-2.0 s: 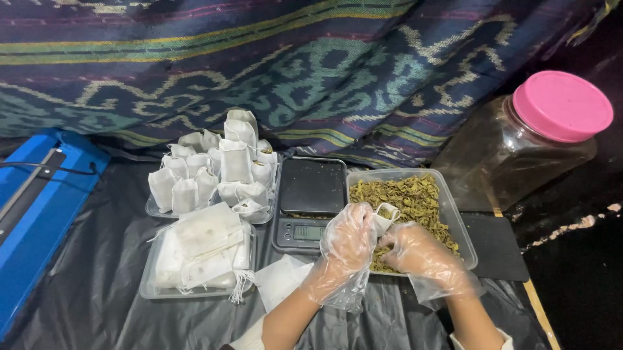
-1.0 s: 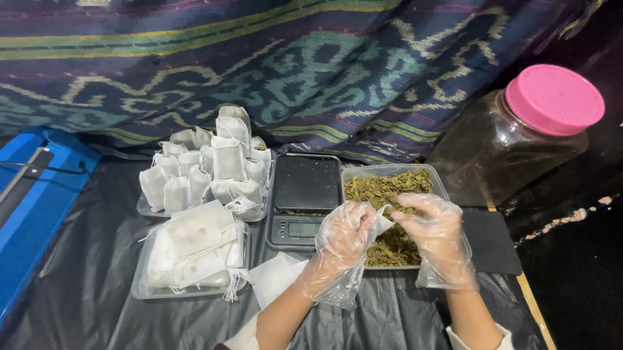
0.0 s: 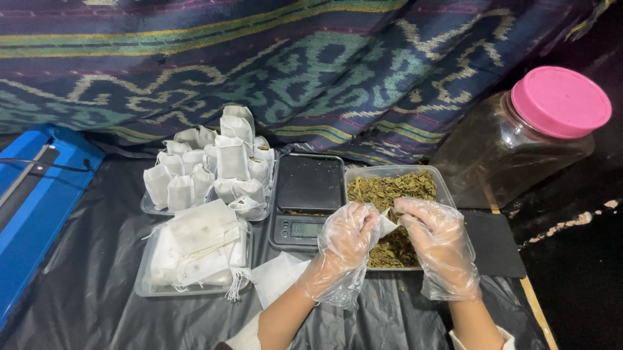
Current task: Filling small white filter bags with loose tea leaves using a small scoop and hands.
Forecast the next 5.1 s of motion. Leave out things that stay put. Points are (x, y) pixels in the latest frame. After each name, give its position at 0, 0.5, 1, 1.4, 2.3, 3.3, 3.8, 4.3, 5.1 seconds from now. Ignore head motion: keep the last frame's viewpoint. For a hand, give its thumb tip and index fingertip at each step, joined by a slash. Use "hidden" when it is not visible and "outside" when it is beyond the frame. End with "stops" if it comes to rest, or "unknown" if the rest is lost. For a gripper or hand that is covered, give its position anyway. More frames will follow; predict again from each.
left hand: (377, 216)/(374, 220) (376, 216)/(372, 221) (373, 218)/(374, 216) (376, 218)/(376, 223) (382, 219)/(374, 223) (373, 212)/(369, 216) (366, 211)/(367, 219) (367, 215)/(369, 208) (368, 220)/(368, 210)
right hand: (404, 219)/(394, 211) (396, 214)/(395, 201) (397, 217)/(395, 206) (397, 219)/(393, 219) (390, 223)/(395, 218) (377, 247)/(369, 250) (387, 238)/(376, 246) (401, 254)/(376, 249) (392, 248)/(378, 255)

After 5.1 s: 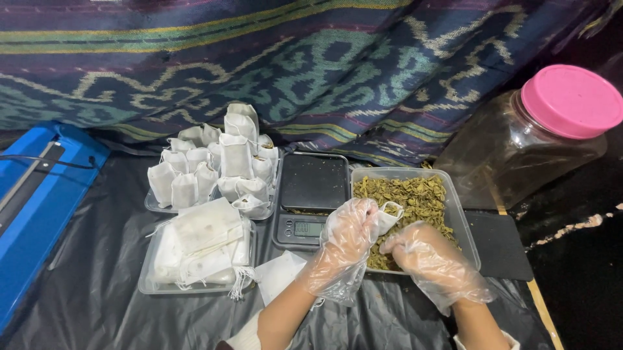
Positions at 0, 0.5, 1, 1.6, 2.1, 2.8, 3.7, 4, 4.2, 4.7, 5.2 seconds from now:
left hand: (372, 219)/(373, 210) (372, 214)/(373, 211) (370, 218)/(375, 205) (375, 211)/(371, 219) (379, 212)/(375, 220) (385, 219)/(382, 221) (380, 215)/(377, 220) (379, 214)/(376, 218) (380, 214)/(377, 217) (387, 216)/(380, 218) (377, 213)/(373, 216)
right hand: (397, 248)/(382, 255) (389, 258)/(379, 263) (373, 262)/(403, 264) (379, 265)/(384, 273) (389, 246)/(385, 238) (399, 205)/(409, 197) (407, 205)/(405, 211) (426, 214)/(405, 208) (422, 225)/(395, 215) (411, 230)/(385, 217) (418, 228)/(393, 218)

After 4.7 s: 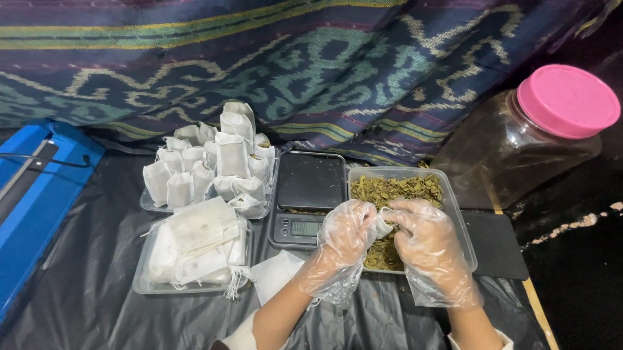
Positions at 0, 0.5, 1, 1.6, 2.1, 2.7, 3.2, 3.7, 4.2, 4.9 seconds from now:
left hand: (384, 216)/(376, 218) (373, 214)/(369, 216) (370, 213)/(369, 217) (373, 213)/(371, 216) (395, 227)/(389, 216) (390, 225)/(386, 214) (393, 228)/(390, 216) (395, 229)/(390, 218) (385, 228)/(379, 219) (390, 236)/(384, 223)
right hand: (408, 230)/(382, 217) (414, 228)/(389, 218) (419, 226)/(397, 218) (404, 221)/(397, 212) (396, 224)/(396, 212) (402, 213)/(406, 227) (403, 214)/(407, 230) (408, 210)/(405, 224) stops

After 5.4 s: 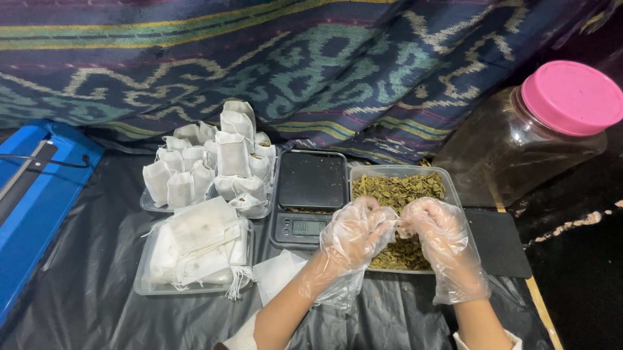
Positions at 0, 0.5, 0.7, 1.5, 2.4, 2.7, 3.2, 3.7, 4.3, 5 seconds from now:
white drawstring tea filter bag: (386, 227) (384, 226) (383, 226) (383, 228) (313, 168) (306, 170) stops
left hand: (391, 232)/(387, 224) (396, 228)/(392, 218) (392, 229)/(389, 222) (396, 232)/(393, 233) (313, 178)/(308, 173) (322, 186)/(310, 188) (316, 183)/(308, 184) (297, 192)/(298, 196) (284, 188)/(290, 183) (285, 190)/(291, 184)

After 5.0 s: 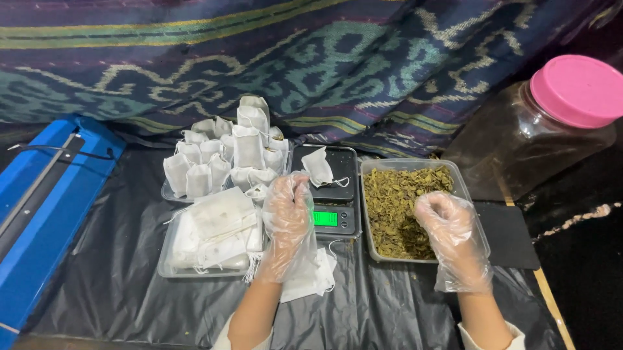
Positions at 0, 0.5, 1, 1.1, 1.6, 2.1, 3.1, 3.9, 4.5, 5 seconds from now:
white drawstring tea filter bag: (317, 167) (317, 167) (317, 167) (317, 166) (381, 172) (408, 211) (387, 211) (397, 218) (392, 217) (391, 215)
left hand: (299, 181)/(305, 176) (300, 185)/(308, 176) (302, 189)/(312, 182) (301, 188)/(312, 182) (311, 193)/(321, 186) (381, 217)/(376, 194) (389, 219)/(380, 191) (392, 219)/(389, 203) (400, 224)/(386, 201) (393, 224)/(387, 197)
right hand: (414, 207)/(413, 214) (399, 198)/(391, 192) (337, 184)/(343, 174) (335, 181)/(338, 171) (403, 166)/(393, 172) (422, 190)/(417, 187) (407, 203)/(393, 211) (394, 211)/(382, 201) (381, 226)/(378, 192) (383, 222)/(390, 200)

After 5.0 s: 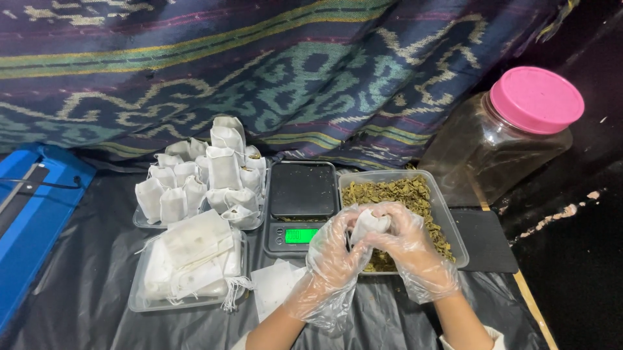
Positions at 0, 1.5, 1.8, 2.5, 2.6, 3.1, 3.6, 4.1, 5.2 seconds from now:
left hand: (370, 239)/(364, 211) (353, 228)/(359, 219) stops
right hand: (363, 237)/(368, 214) (368, 225)/(367, 220) (367, 224)/(364, 220) (368, 223)/(366, 221) (367, 223)/(365, 221) (368, 238)/(365, 214) (363, 240)/(363, 213) (364, 240)/(365, 215) (377, 239)/(363, 213)

